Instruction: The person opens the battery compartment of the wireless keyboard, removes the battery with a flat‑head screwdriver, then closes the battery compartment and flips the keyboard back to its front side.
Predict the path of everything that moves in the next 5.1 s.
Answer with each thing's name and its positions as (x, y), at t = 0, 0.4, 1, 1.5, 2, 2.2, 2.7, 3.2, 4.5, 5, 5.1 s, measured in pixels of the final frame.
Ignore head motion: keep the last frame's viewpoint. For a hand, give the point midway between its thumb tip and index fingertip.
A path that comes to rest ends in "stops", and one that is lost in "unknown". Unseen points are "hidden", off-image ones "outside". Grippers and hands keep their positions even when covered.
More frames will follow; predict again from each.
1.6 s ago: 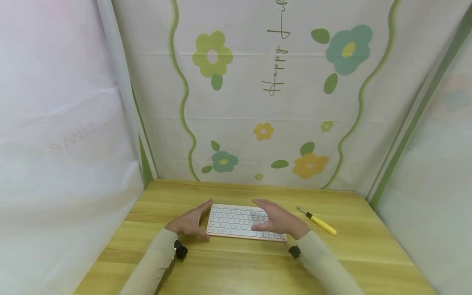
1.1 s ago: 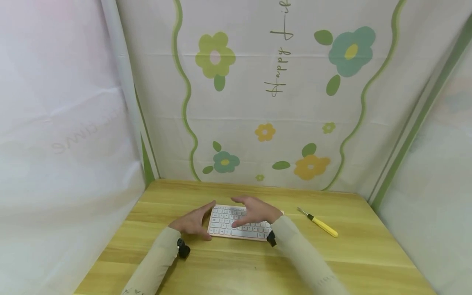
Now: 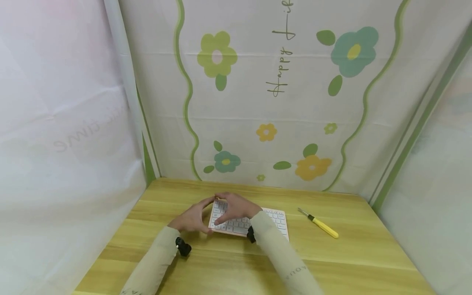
pink and white wireless keyboard: (247, 222) (249, 217) (253, 209) (255, 208) (260, 206) (264, 202) (271, 191) (271, 190) (255, 203) (252, 216) (253, 219)
small pink battery cover: hidden hidden hidden hidden hidden hidden hidden hidden (279, 182) (279, 203) (279, 206)
left hand: (214, 216) (220, 203) (228, 190) (230, 190) (233, 191) (234, 197) (248, 212) (261, 218) (223, 213) (219, 216) (220, 217)
right hand: (213, 211) (219, 200) (229, 190) (231, 191) (238, 183) (248, 175) (280, 161) (283, 156) (289, 194) (289, 218) (289, 222)

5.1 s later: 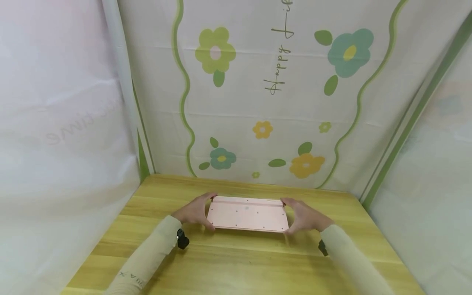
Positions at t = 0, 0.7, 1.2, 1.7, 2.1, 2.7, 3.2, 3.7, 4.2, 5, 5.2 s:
small pink battery cover: (274, 202) (272, 213) (271, 213) (271, 214) hidden hidden hidden hidden (270, 213) (272, 213) (270, 209)
right hand: (284, 218) (282, 228) (281, 228) (274, 212) (270, 214) (270, 213) (271, 215) (272, 215) (272, 214) (275, 212) (275, 210)

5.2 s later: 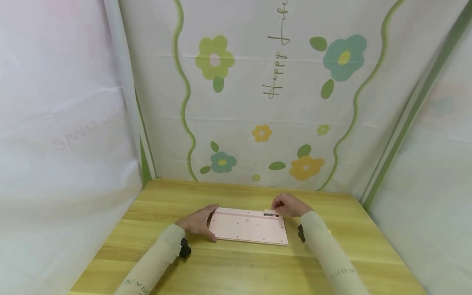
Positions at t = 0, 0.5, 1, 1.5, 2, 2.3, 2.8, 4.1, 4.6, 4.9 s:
small pink battery cover: (271, 211) (270, 201) (266, 205) stops
right hand: (276, 212) (275, 202) (269, 206) (269, 204) (293, 205) (310, 216) (318, 225) (314, 225) (315, 223) (314, 220)

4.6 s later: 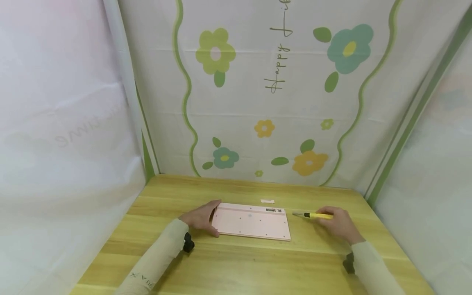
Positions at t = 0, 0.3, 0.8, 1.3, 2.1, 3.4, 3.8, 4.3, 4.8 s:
yellow-handled flat-head screwdriver: (313, 216) (312, 212) (299, 205) (290, 202) (285, 201) (289, 201) (294, 205) (296, 210) (307, 206)
right hand: (318, 219) (317, 216) (304, 208) (295, 205) (289, 204) (291, 204) (296, 208) (298, 211) (307, 208)

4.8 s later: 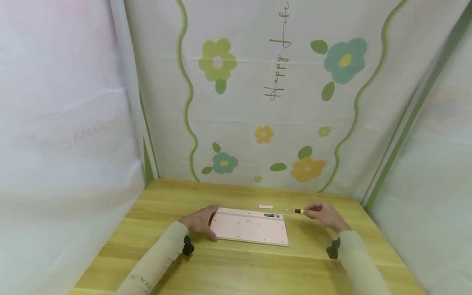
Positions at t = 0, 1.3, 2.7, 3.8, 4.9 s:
yellow-handled flat-head screwdriver: (305, 211) (312, 220) hidden (316, 225) (316, 225)
small green battery: (269, 215) (269, 215) (269, 215) (269, 215) (280, 205)
right hand: (305, 213) (314, 224) (294, 218) (272, 218) (285, 209)

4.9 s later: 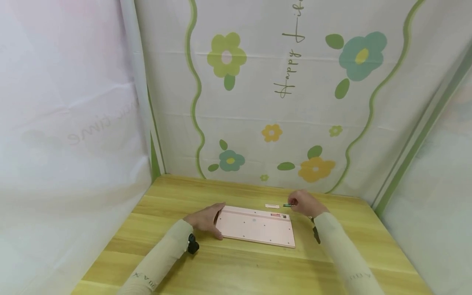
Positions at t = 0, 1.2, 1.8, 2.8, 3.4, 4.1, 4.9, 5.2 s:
small pink battery cover: (272, 206) (272, 206) (272, 206) (271, 206) (273, 208) (277, 212) stops
right hand: (292, 210) (292, 212) (284, 207) (271, 209) (272, 208) (279, 213) stops

